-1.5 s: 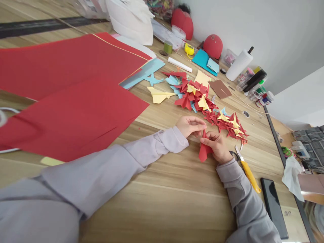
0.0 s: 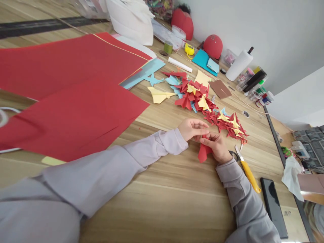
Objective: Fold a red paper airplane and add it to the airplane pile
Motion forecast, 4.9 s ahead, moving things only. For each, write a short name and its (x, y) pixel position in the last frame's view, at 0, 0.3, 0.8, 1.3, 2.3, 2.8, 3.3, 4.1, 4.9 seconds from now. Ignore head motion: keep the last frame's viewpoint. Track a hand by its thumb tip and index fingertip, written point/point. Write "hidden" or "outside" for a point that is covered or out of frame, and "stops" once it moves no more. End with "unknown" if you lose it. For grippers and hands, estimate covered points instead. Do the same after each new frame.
red paper airplane: (204, 149) (205, 150) (208, 138) (214, 135) (212, 128) (210, 130) (210, 129) (210, 133) (212, 133)
left hand: (212, 130)/(208, 128) (211, 137)/(208, 130) (209, 127)/(202, 124) (209, 136)/(207, 129) (210, 136)/(204, 131) (211, 142)/(206, 137) (212, 140)/(206, 137) (211, 146)/(206, 142) (209, 146)/(200, 129)
right hand: (200, 140)/(202, 143) (199, 140)/(200, 141) (203, 137)/(205, 133) (210, 132)/(208, 128) (209, 134)/(207, 136) (209, 135)/(209, 137) (228, 129)/(209, 135) (211, 130)/(207, 140) (204, 134)/(206, 142)

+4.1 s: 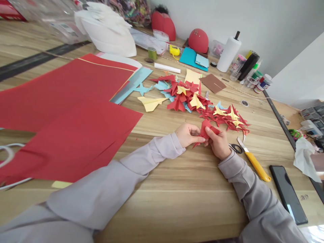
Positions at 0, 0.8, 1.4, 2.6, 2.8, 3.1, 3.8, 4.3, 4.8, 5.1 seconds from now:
red paper airplane: (206, 130) (208, 129) (206, 131) (205, 128) (204, 129) (207, 127) (213, 126) (214, 128) (210, 127) (210, 123)
left hand: (209, 142)/(204, 139) (208, 143)/(196, 128) (208, 142)/(196, 130) (207, 137)/(199, 126) (208, 138)/(200, 128) (208, 137)/(199, 126) (208, 136)/(200, 126) (208, 139)/(202, 130) (208, 137)/(200, 128) (207, 133)/(197, 126)
right hand: (206, 127)/(205, 137) (201, 132)/(204, 140) (210, 124)/(208, 134) (205, 128)/(207, 133) (205, 128)/(204, 134) (212, 123)/(209, 130) (206, 127)/(206, 131) (203, 131)/(206, 136) (215, 121)/(213, 129) (232, 119)/(213, 127)

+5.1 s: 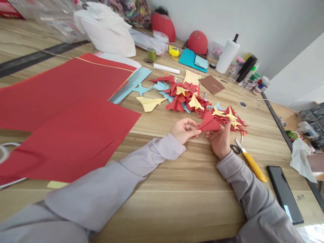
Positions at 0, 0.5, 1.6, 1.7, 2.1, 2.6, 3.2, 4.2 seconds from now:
red paper airplane: (209, 124) (208, 122) (215, 122) (215, 122) (217, 121) (216, 121) (198, 129) (196, 123)
left hand: (205, 133)/(196, 127) (205, 131)/(195, 126) (205, 131)/(200, 123) (204, 131)/(199, 122) (203, 131)/(197, 121) (204, 133)/(199, 125) (210, 144)/(203, 128) (203, 130)/(200, 127)
right hand: (230, 119)/(212, 127) (226, 119)/(216, 125) (207, 126)/(208, 132) (208, 126)/(209, 131) (210, 124)/(211, 130) (208, 125)/(209, 132) (202, 134)/(200, 131) (205, 131)/(207, 130)

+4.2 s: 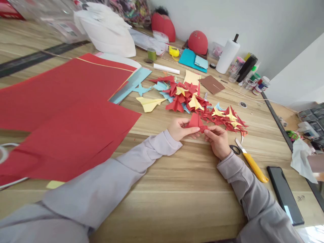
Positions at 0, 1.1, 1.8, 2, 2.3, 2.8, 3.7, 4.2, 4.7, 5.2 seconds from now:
red paper airplane: (196, 124) (192, 131) (192, 131) (192, 132) (194, 131) (194, 136) (197, 135) (198, 135) (196, 134) (195, 133)
left hand: (203, 130)/(200, 127) (204, 137)/(201, 134) (203, 134)/(201, 130) (202, 134)/(200, 132) (192, 122)/(200, 129) (200, 144)/(200, 137) (201, 140)/(199, 138) (202, 139)/(199, 139) (200, 137)/(197, 140) (200, 137)/(199, 136)
right hand: (205, 131)/(207, 130) (202, 135)/(205, 135) (204, 136)/(204, 139) (204, 137)/(203, 140) (206, 136)/(205, 139) (202, 140)/(200, 144) (202, 138)/(200, 135) (200, 140)/(198, 137) (199, 139)/(198, 138) (199, 138)/(199, 135)

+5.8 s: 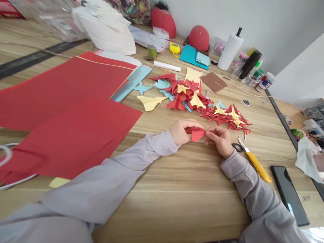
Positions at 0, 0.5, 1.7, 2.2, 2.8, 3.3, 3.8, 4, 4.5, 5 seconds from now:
left hand: (202, 137)/(205, 130) (203, 134)/(204, 133) (199, 133)/(203, 130) (198, 129)/(203, 131) (202, 137)/(203, 131) (202, 136)/(204, 127) (206, 136)/(202, 132) (206, 135)/(203, 133) (206, 132)/(202, 133) (201, 121)/(202, 128)

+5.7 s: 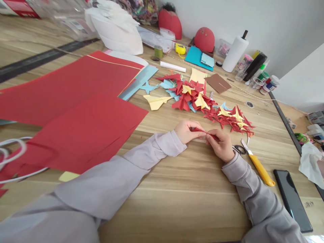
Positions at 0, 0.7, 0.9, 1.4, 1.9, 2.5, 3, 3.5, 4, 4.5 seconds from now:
red paper airplane: (199, 131) (202, 133) (201, 132) (200, 131) (202, 130) (201, 131) (201, 133) (200, 130) (197, 149) (201, 151)
left hand: (210, 136)/(207, 134) (210, 131)/(205, 132) (208, 126)/(205, 133) (208, 132)/(207, 135) (207, 134)/(206, 132) (206, 129)/(204, 128) (207, 132)/(202, 129) (205, 135)/(204, 129) (208, 141)/(202, 135) (210, 145)/(205, 137)
right hand: (207, 136)/(205, 137) (208, 135)/(206, 136) (208, 134)/(206, 136) (206, 136)/(205, 136) (206, 136)/(205, 136) (211, 133)/(212, 135) (211, 132)/(210, 132) (215, 129)/(214, 128) (207, 137)/(208, 134) (209, 136)/(210, 134)

